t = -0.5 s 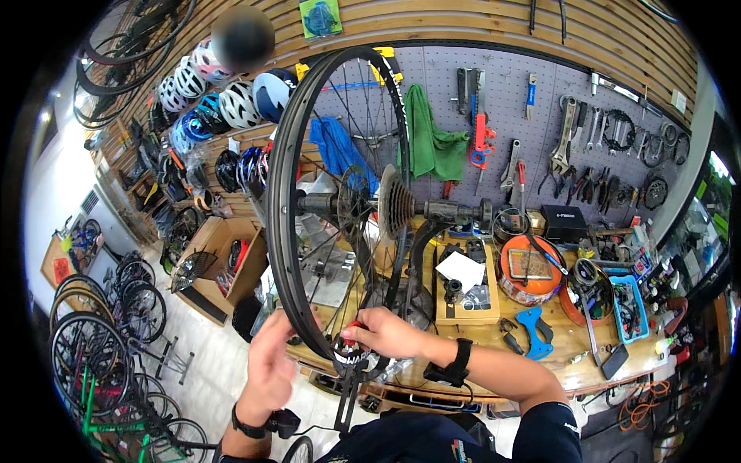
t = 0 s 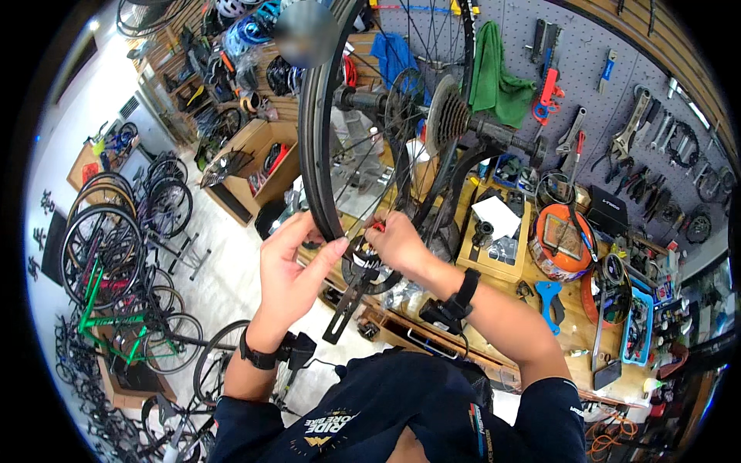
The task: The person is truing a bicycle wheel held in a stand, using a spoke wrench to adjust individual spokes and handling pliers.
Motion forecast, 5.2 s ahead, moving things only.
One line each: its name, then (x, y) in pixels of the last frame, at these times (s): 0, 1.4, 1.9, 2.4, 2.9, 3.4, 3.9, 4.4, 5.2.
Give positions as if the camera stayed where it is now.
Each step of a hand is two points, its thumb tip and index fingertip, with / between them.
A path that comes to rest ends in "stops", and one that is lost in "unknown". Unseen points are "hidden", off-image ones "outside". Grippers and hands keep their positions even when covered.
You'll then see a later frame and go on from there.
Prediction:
black bicycle wheel: (382, 116) (424, 120) (411, 112) (401, 110) (383, 110) (380, 106) (380, 121) stops
small red spoke wrench: (377, 226) hidden (384, 240) (384, 232) (480, 251) (494, 309) stops
left hand: (339, 246)/(333, 221) (351, 267)/(350, 246) (344, 251)/(337, 234) (345, 252)/(341, 234) (341, 270)/(341, 248) (332, 269)/(304, 214) (283, 247)/(288, 234) (310, 257)/(307, 212) (321, 256)/(307, 201)
right hand: (365, 232)/(365, 232) (380, 246)/(377, 249) (380, 240)/(385, 245) (368, 237)/(390, 245) (481, 254)/(479, 260) (502, 305)/(507, 305) (527, 244)/(530, 246) (487, 299)/(492, 299) (483, 338)/(491, 337)

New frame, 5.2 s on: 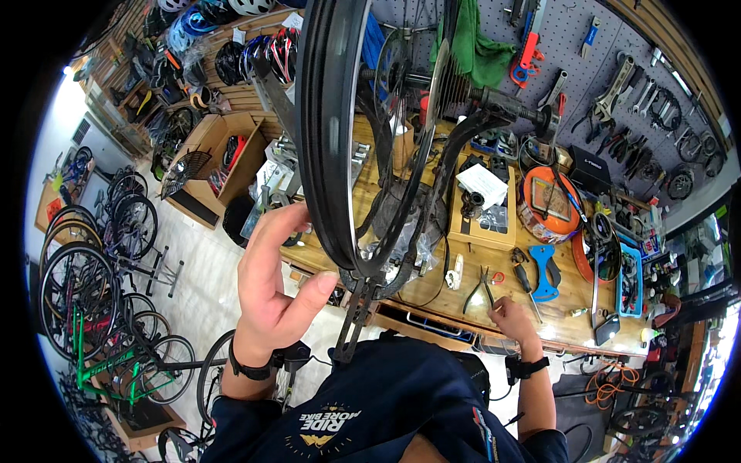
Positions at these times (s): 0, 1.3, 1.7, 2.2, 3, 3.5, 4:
black bicycle wheel: (370, 93) (385, 76) (392, 90) (411, 96) (419, 95) (418, 90) (422, 114)
left hand: (333, 277)/(301, 207) (341, 264)/(328, 235) (364, 172)/(393, 176) (414, 193)/(409, 176) (402, 170)/(404, 170) (401, 166)/(397, 177) (407, 159)/(416, 168)
right hand: (490, 313)/(497, 311) (541, 95)/(521, 119) (536, 120)/(538, 114) (541, 132)/(546, 114) (562, 115)/(556, 116) (549, 110)/(540, 123) (552, 75)/(554, 84)

